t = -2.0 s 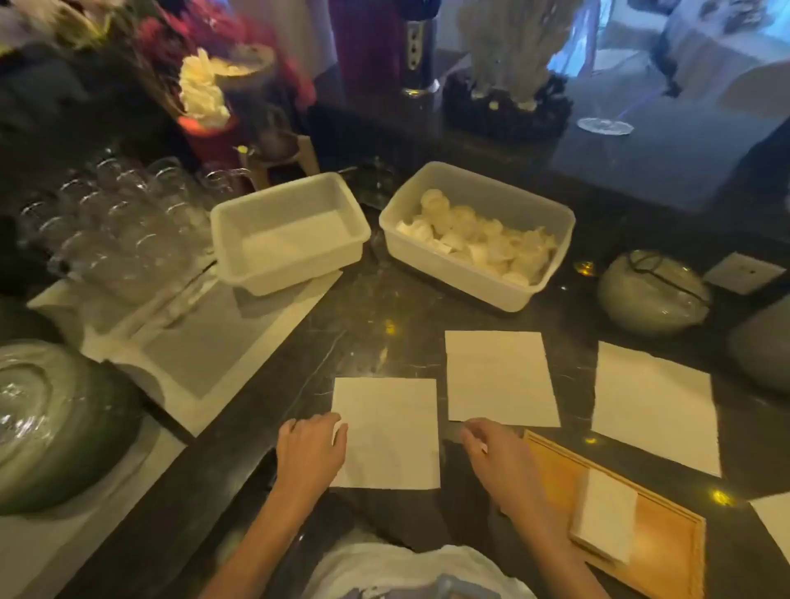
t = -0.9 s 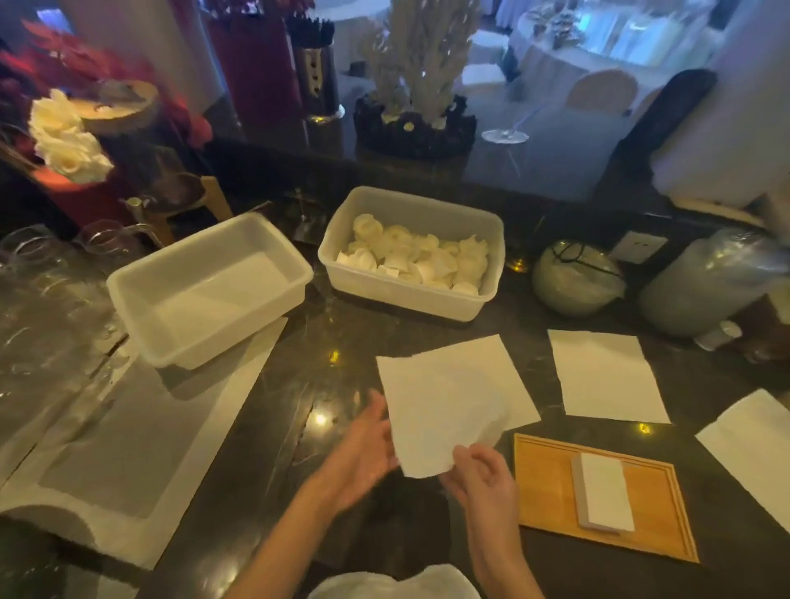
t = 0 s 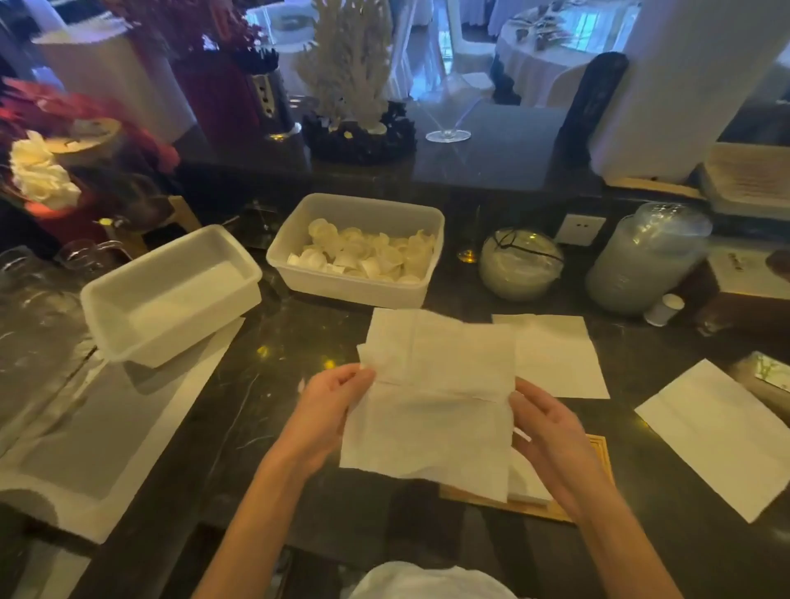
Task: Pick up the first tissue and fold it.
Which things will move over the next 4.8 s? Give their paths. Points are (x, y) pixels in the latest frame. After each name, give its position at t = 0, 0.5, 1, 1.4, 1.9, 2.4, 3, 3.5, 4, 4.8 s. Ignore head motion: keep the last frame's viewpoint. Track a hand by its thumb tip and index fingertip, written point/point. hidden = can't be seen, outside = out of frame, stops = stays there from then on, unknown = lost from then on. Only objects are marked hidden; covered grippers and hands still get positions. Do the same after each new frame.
white paper tissue: (434, 401) (513, 399) (519, 395) (558, 390) (516, 395) (512, 393) (519, 393) (506, 387) (499, 398) (533, 413)
left hand: (372, 366)/(390, 373) (454, 368)/(465, 352) (450, 358)/(472, 370) (495, 366)/(505, 337) (503, 357)/(506, 356) (490, 360)/(493, 357) (487, 362)/(496, 361) (472, 348)/(476, 351) (457, 338)/(464, 339) (490, 361)/(493, 341)
right hand: (509, 393)/(498, 378) (585, 394)/(576, 372) (608, 381)/(598, 380) (586, 357)/(587, 342) (581, 335)/(543, 345) (536, 387)/(535, 369) (549, 375)/(542, 372) (541, 377)/(527, 378) (537, 399)/(523, 393) (553, 370)/(549, 360)

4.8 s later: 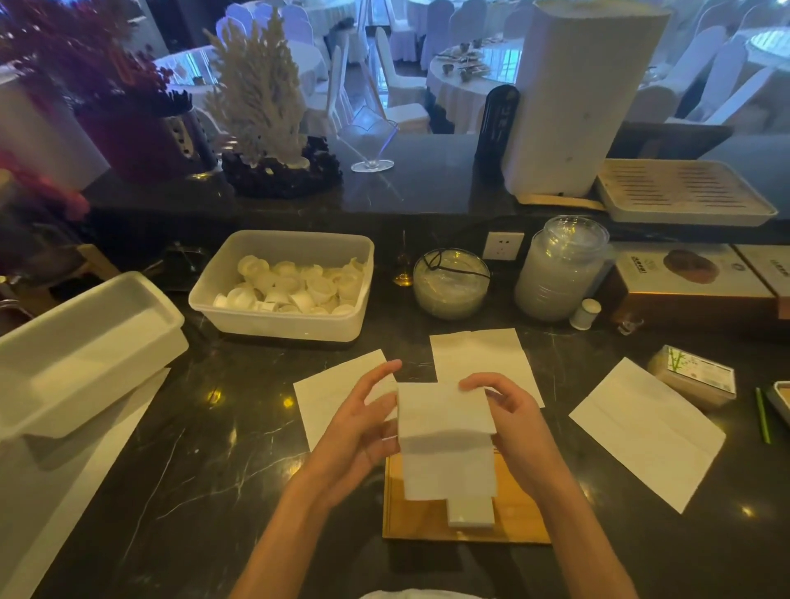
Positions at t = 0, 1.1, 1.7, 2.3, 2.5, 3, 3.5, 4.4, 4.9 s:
white paper tissue: (447, 440) (444, 424) (440, 421) (459, 426) (459, 426) (436, 422) (451, 453) (478, 493) (467, 493)
left hand: (400, 391)/(405, 369) (414, 404)/(410, 385) (407, 403)/(406, 388) (427, 407)/(420, 384) (421, 402)/(431, 397) (434, 441)/(409, 405) (438, 435)/(440, 438) (461, 488)/(454, 487) (447, 468)/(440, 474)
right hand: (466, 391)/(459, 382) (462, 407)/(468, 375) (464, 402)/(467, 373) (473, 410)/(466, 401) (473, 407)/(469, 402) (457, 407)/(467, 376) (468, 418)/(459, 425) (497, 481)/(497, 467) (500, 474)/(496, 468)

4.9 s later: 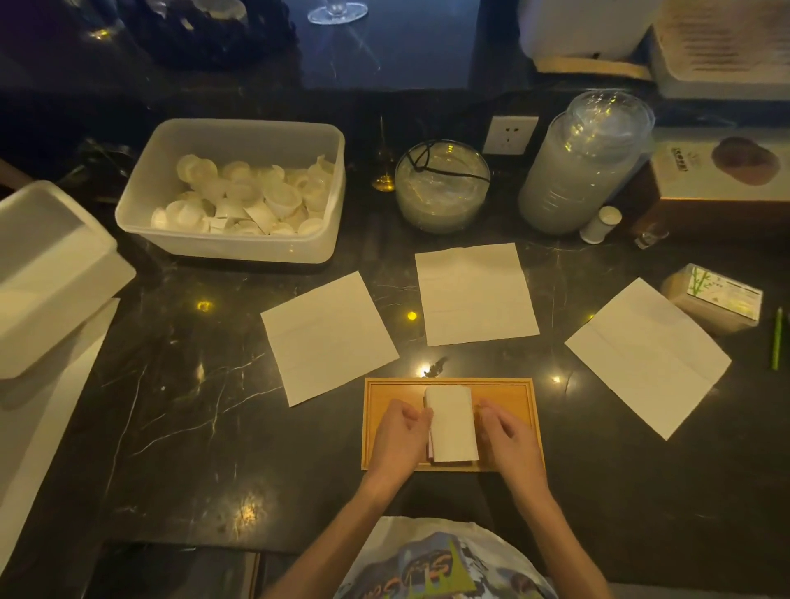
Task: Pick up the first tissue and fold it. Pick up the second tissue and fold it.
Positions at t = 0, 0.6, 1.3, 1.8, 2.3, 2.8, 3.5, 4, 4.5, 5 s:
white paper tissue: (328, 337) (328, 337) (328, 337) (319, 336) (315, 328) (328, 396) (329, 395) (425, 412) (430, 442) (419, 469)
left hand: (427, 407)/(420, 411) (449, 443)/(443, 391) (377, 383)/(380, 376) (290, 370)/(260, 371) (220, 335)/(253, 340) (342, 370)/(336, 342) (277, 383)/(280, 359) (359, 392)/(367, 360) (319, 389)/(337, 424) (409, 384)/(424, 364)
right hand: (484, 412)/(481, 401) (477, 416)/(454, 420) (483, 383)/(478, 374) (375, 328)/(388, 316) (382, 323)/(387, 317) (429, 390)/(433, 372) (410, 379)/(405, 373) (503, 379)/(498, 360) (522, 343)/(494, 356) (434, 337)/(411, 283)

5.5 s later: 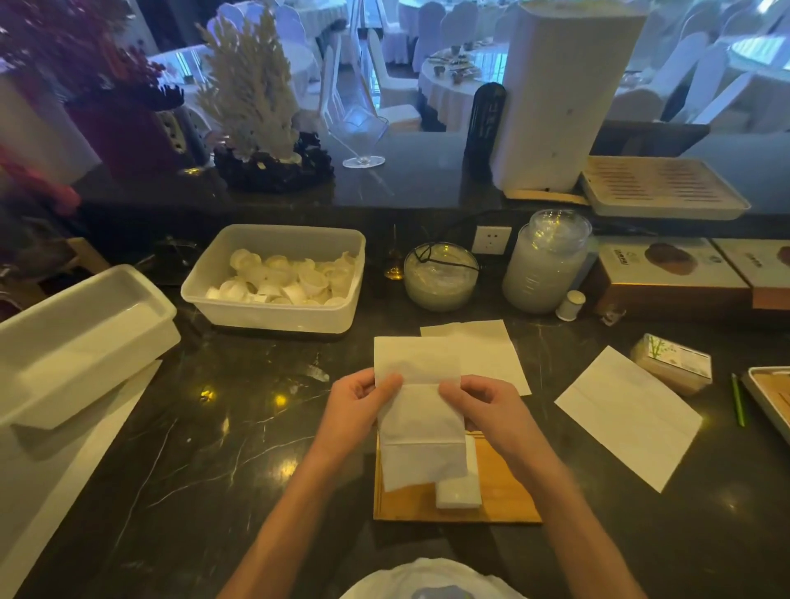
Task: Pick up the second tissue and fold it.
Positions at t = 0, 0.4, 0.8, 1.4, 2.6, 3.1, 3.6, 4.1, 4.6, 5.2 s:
white paper tissue: (421, 411) (423, 407) (437, 410) (452, 408) (448, 397) (444, 400) (432, 383) (446, 421) (459, 432) (459, 468)
left hand: (398, 373)/(407, 367) (397, 369)/(408, 361) (397, 373)/(416, 364) (422, 382)/(426, 365) (412, 377)/(420, 366) (409, 379)/(418, 363) (413, 381)/(408, 364) (430, 396)/(436, 399) (429, 396)/(440, 403) (443, 462)/(439, 456)
right hand: (442, 380)/(432, 389) (447, 374)/(437, 373) (462, 370)/(457, 365) (483, 353)/(477, 351) (465, 380)/(460, 378) (460, 373)/(458, 350) (471, 355)/(460, 345) (460, 385)/(464, 366) (472, 387)/(468, 394) (473, 462)/(471, 443)

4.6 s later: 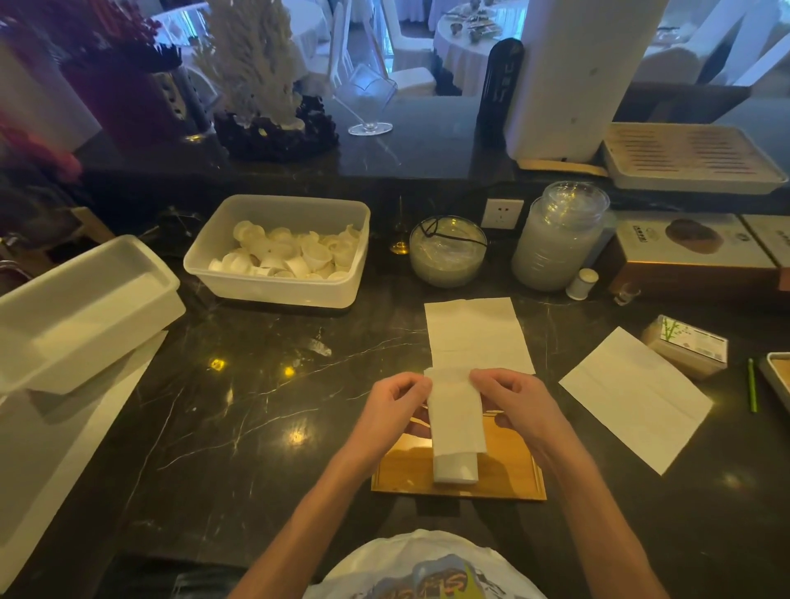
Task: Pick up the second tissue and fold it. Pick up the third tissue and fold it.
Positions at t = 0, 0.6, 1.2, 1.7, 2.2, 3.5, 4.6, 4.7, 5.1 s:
white paper tissue: (457, 411) (456, 447) (450, 455) stops
white paper tissue: (476, 336) (476, 336) (476, 336) (476, 336) (476, 336) (476, 336) (458, 380) (454, 381) (432, 370)
left hand: (428, 375)/(438, 382) (441, 439)/(437, 433) (423, 428)/(421, 440) (451, 439)/(442, 419) (450, 443)/(443, 420) (417, 336)/(417, 343) (450, 352)/(446, 331) (451, 352)/(449, 332) (412, 340)/(421, 330)
right hand: (471, 367)/(467, 374) (472, 440)/(470, 422) (482, 432)/(488, 414) (477, 421)/(461, 424) (478, 426)/(458, 427) (529, 341)/(526, 345) (505, 436)/(494, 408) (549, 410)/(512, 398) (481, 382)/(472, 371)

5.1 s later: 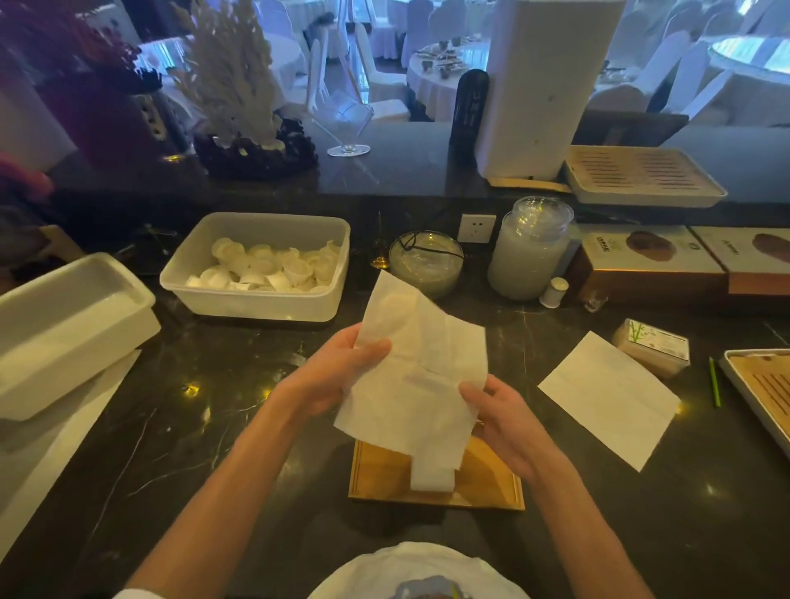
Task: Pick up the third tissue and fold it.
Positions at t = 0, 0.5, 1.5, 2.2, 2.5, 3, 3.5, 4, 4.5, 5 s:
white paper tissue: (415, 371) (440, 357) (443, 374) (429, 367) (431, 370) (427, 370) (421, 380) (425, 368) stops
left hand: (394, 341)/(402, 333) (379, 351)/(393, 337) (427, 366)/(439, 349) (405, 332)/(417, 333) (404, 332)/(418, 334) (403, 337)/(414, 333) (398, 341)/(407, 337) (395, 349)/(407, 336) (380, 321)/(416, 328) (402, 337)/(414, 331)
right hand: (462, 380)/(453, 372) (489, 349)/(482, 336) (439, 353)/(419, 329) (450, 341)/(451, 333) (455, 343)/(454, 330) (453, 343)/(444, 337) (452, 363)/(440, 352) (457, 349)/(453, 337) (471, 333)/(463, 332) (473, 324)/(464, 321)

